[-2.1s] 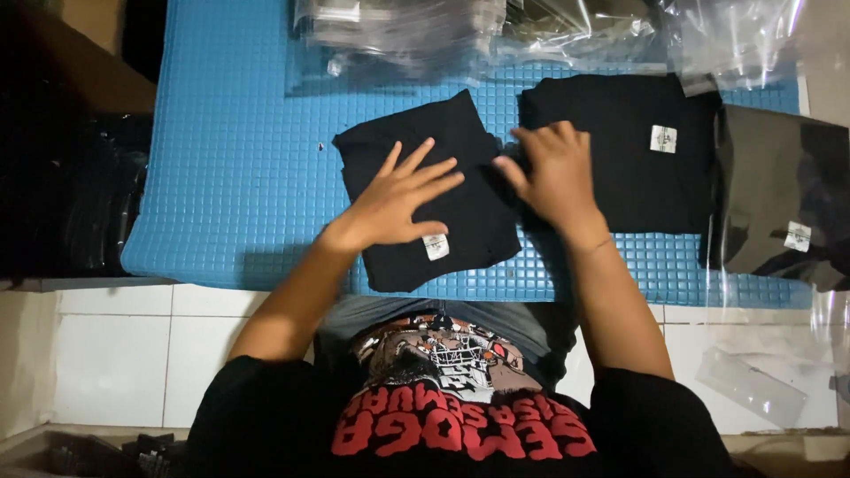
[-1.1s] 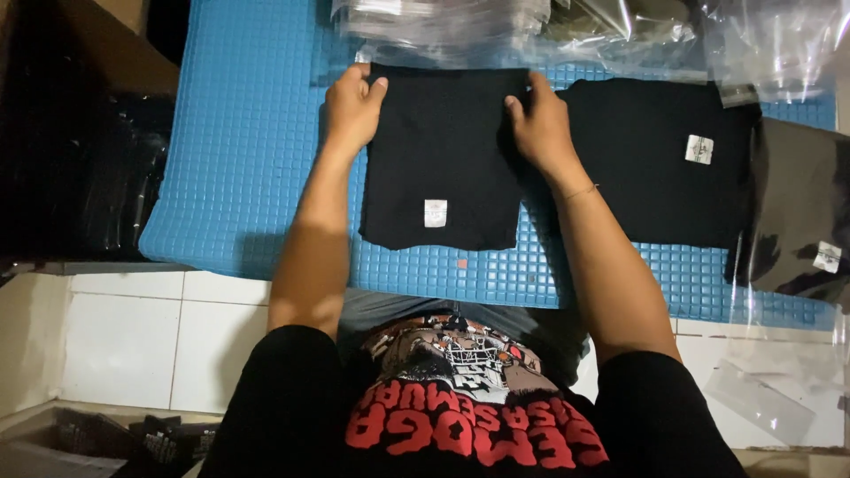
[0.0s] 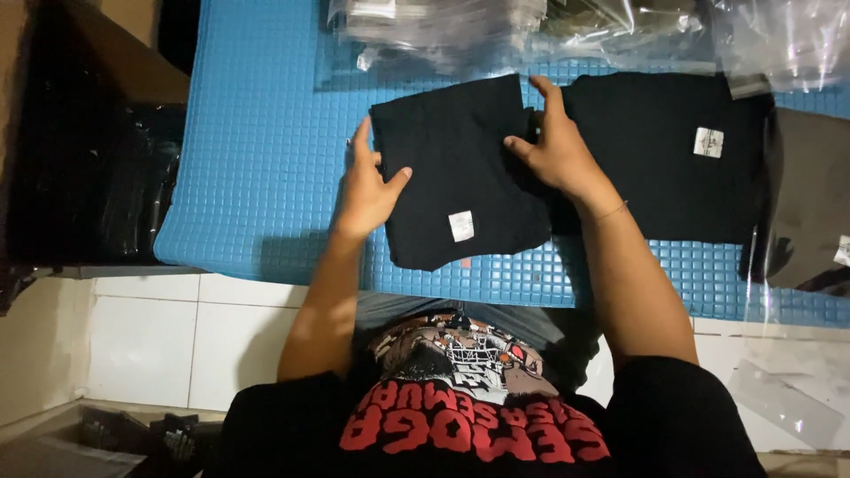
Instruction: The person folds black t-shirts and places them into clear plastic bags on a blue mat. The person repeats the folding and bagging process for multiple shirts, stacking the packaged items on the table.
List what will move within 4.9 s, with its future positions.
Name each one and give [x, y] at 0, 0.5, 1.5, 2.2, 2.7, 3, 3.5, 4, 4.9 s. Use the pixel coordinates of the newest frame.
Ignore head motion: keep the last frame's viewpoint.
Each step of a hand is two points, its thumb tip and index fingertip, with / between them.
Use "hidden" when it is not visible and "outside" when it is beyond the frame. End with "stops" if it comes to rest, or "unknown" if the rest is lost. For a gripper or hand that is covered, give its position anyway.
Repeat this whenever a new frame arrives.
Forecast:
stack of clear plastic bags: [781, 40] [781, 40] [781, 40] [781, 40] [781, 40] [781, 40] [645, 128] [645, 132] [660, 125]
left hand: [408, 168]/[364, 118] [459, 144]/[444, 94] [430, 215]/[416, 165] [404, 226]/[389, 191] [434, 159]/[422, 115] [414, 163]/[393, 126] [503, 125]/[495, 96] [578, 85]/[554, 49] [590, 32]/[566, 37]
right hand: [507, 138]/[528, 83] [454, 146]/[457, 99] [479, 209]/[488, 153] [500, 231]/[520, 196] [469, 180]/[476, 132] [486, 196]/[486, 157] [622, 174]/[620, 136] [778, 88]/[812, 108] [824, 83]/[778, 74]

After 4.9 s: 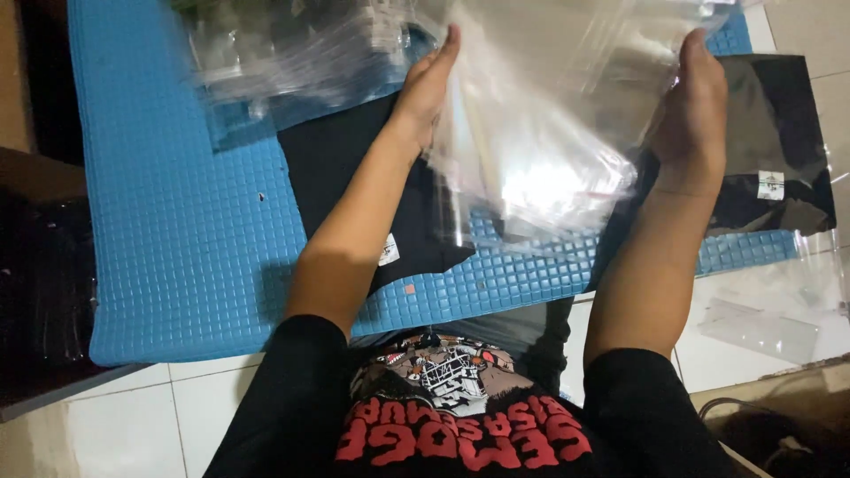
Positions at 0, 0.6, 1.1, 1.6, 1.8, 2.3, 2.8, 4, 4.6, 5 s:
stack of clear plastic bags: [558, 106] [618, 116] [458, 123] [234, 249] [186, 240] [171, 149] [173, 146] [137, 178] [137, 178] [172, 171]
clear plastic bag: hidden hidden hidden hidden hidden hidden hidden [302, 243] [397, 193] [404, 183]
left hand: [457, 36]/[449, 38] [534, 90]/[524, 70] [352, 176]/[344, 163] [189, 266]/[162, 247] [137, 262]/[92, 236] [103, 162]/[87, 140] [161, 113]/[141, 85] [306, 301]/[315, 288] [255, 209]/[228, 183] [154, 111]/[131, 99]
right hand: [687, 39]/[650, 35] [729, 76]/[741, 57] [568, 145]/[566, 83] [256, 211]/[271, 185] [221, 200]/[221, 176] [197, 114]/[220, 94] [229, 158]/[241, 140] [381, 195]/[328, 161] [435, 124]/[445, 56] [455, 98]/[465, 43]

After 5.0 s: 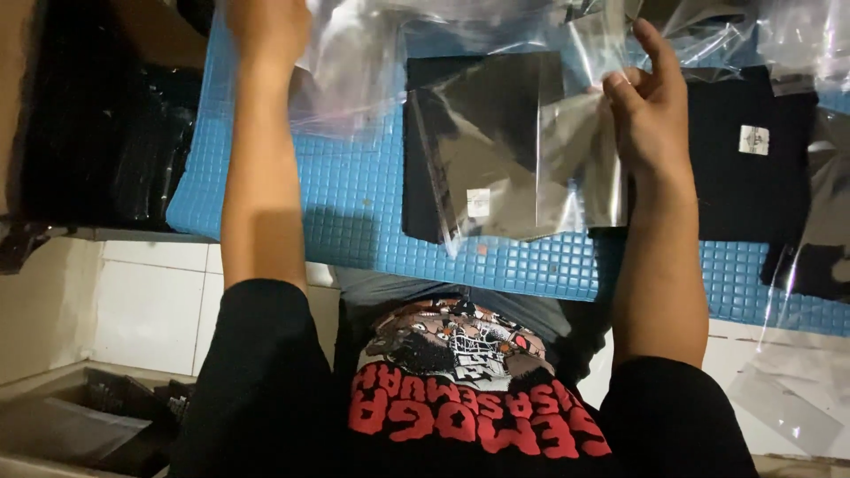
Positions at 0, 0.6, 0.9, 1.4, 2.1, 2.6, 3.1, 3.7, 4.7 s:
folded black t-shirt with white label: [483, 146] [483, 146] [483, 146] [495, 142] [537, 139] [544, 146] [576, 140] [591, 126] [638, 102]
stack of clear plastic bags: [312, 64] [301, 48] stops
clear plastic bag: [518, 146] [509, 143] [484, 143] [411, 121] [388, 135] [440, 159] [429, 129] [428, 127] [456, 117]
left hand: [309, 2]/outside [466, 113]/[430, 74] [431, 94]/[425, 84] [356, 59]/[349, 57] [317, 162]/[315, 162] [425, 269]/[424, 258] [394, 192]/[388, 191] [422, 202]/[382, 165] [439, 198]/[407, 163]
right hand: [610, 75]/[638, 23] [561, 107]/[613, 51] [577, 108]/[579, 80] [515, 139]/[583, 132] [575, 120]/[597, 89] [599, 142]/[587, 76] [532, 180]/[573, 156] [636, 169]/[631, 156] [637, 181]/[646, 151]

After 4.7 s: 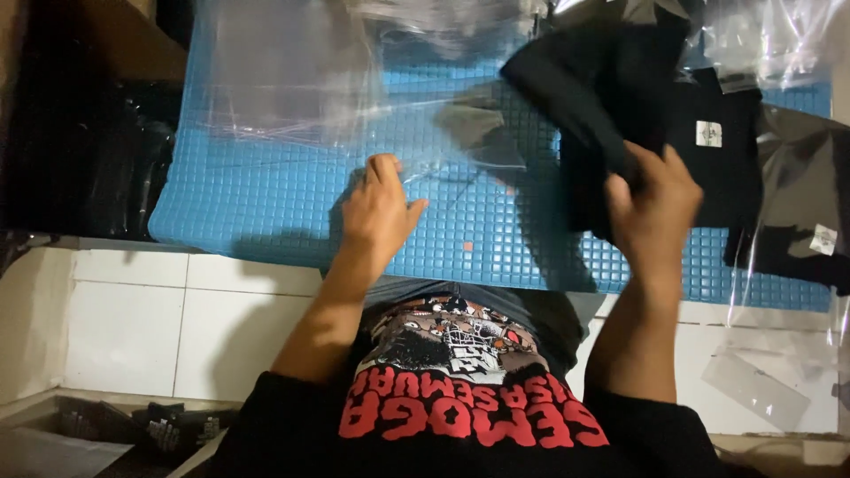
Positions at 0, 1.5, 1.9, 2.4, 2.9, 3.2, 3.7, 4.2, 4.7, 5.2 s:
folded black t-shirt with white label: [604, 106] [488, 147] [505, 172] [501, 162] [536, 138] [557, 135] [461, 202] [473, 198] [470, 185] [479, 153]
clear plastic bag: [438, 126] [476, 120] [514, 132] [512, 148] [548, 152] [578, 163] [487, 211] [500, 209] [498, 199] [507, 170]
left hand: [425, 204]/[394, 172] [527, 226]/[542, 202] [456, 252]/[429, 156] [509, 284]/[513, 191] [527, 352]/[566, 282] [483, 293]/[501, 234] [362, 148]/[392, 139] [390, 120]/[381, 96] [420, 96]/[425, 78] [433, 131]/[438, 86]
right hand: [608, 180]/[614, 152] [509, 210]/[516, 192] [533, 206]/[531, 197] [523, 222]/[527, 208] [549, 217]/[558, 203] [558, 215]/[568, 203] [487, 229]/[488, 193] [523, 193]/[509, 169] [452, 212]/[453, 142] [450, 162]/[471, 106]

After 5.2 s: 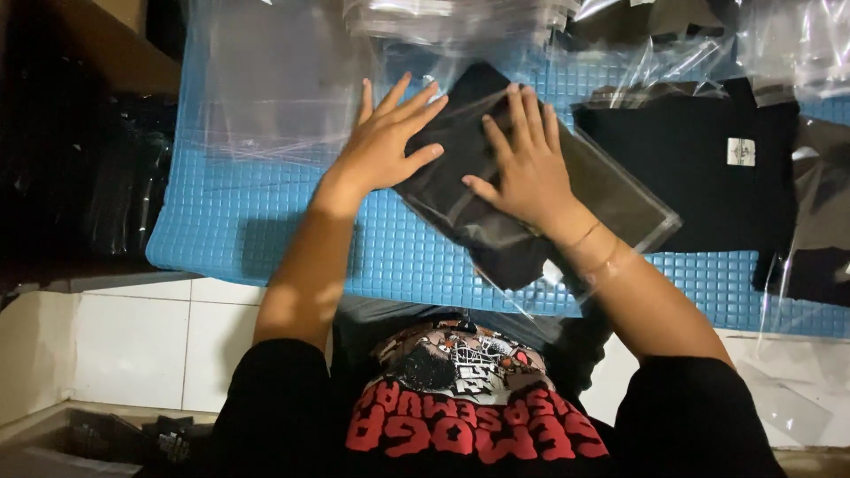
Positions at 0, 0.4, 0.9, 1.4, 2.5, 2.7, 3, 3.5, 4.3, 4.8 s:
folded black t-shirt with white label: [491, 173] [486, 177] [494, 174] [482, 174] [459, 186] [461, 183] [458, 186] [462, 182] [456, 178] [458, 195]
clear plastic bag: [521, 189] [514, 192] [523, 191] [510, 189] [479, 193] [480, 188] [479, 193] [486, 189] [480, 192] [488, 209]
left hand: [440, 147]/[446, 98] [451, 151]/[452, 95] [481, 201]/[499, 133] [489, 242]/[506, 163] [467, 229]/[459, 171] [463, 212]/[451, 159] [456, 164]/[454, 117] [488, 246]/[499, 169] [525, 298]/[528, 285] [535, 307]/[541, 302]
right hand: [459, 181]/[482, 119] [451, 209]/[445, 142] [537, 251]/[544, 233] [498, 263]/[544, 181] [484, 217]/[494, 157] [474, 204]/[498, 145] [449, 219]/[450, 154] [577, 229]/[574, 210] [597, 235]/[597, 241] [573, 217]/[599, 199]

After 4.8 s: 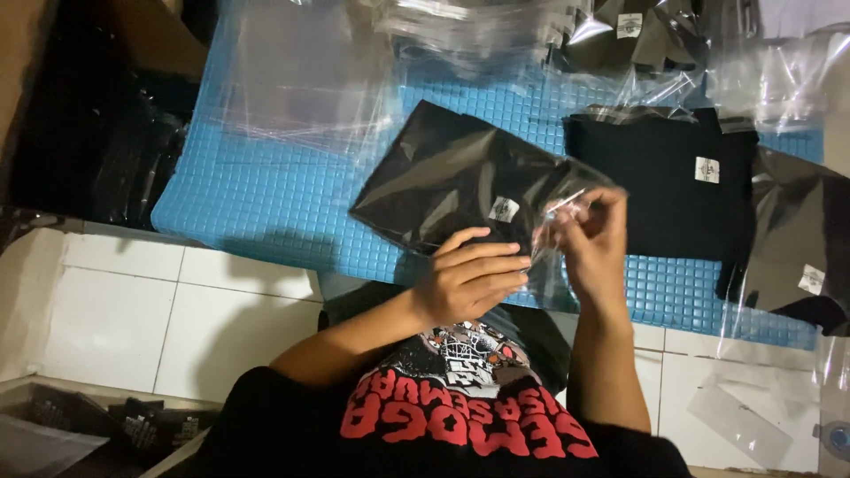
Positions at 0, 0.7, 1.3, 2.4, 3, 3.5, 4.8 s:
folded black t-shirt with white label: [458, 189] [505, 119] [466, 180] [466, 193] [684, 15] [627, 29] [627, 29]
clear plastic bag: [485, 199] [519, 113] [496, 194] [479, 230] [664, 56] [621, 53] [621, 53]
folded black t-shirt with white label: [661, 183] [661, 183] [661, 183] [661, 183] [661, 183] [661, 183] [640, 207]
left hand: [522, 286]/[528, 281] [473, 217]/[456, 186] [407, 221]/[431, 195] [436, 236]/[411, 208] [660, 8]/outside [591, 172]/[602, 117] [591, 199]/[608, 170]
right hand: [560, 211]/[583, 197] [650, 28]/[642, 58] [762, 148]/[765, 136] [538, 218]/[547, 198] [777, 11]/[795, 9] [768, 8]/[766, 34] [669, 198]/[716, 190]

